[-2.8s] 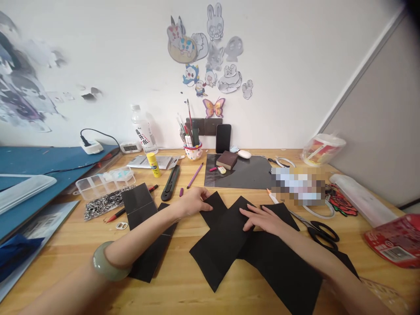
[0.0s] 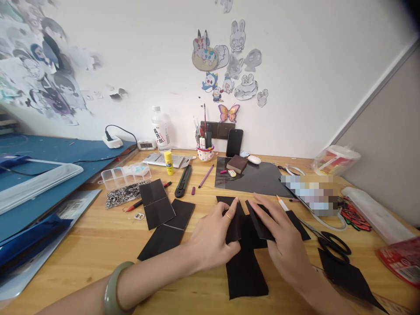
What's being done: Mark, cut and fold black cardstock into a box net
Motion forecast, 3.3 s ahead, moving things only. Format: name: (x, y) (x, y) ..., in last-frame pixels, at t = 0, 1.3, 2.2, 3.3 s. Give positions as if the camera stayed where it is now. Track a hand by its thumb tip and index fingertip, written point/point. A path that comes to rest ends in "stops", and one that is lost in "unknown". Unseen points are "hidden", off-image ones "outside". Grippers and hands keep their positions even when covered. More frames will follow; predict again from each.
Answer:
cross-shaped black cardstock box net: (245, 238) (243, 253) (239, 257) (237, 226)
left hand: (234, 239)/(240, 198) (236, 217)/(243, 205) (236, 214)/(245, 204) unknown
right hand: (270, 227)/(248, 203) (296, 214)/(276, 213) (250, 218)/(242, 218) (309, 229)/(298, 236)

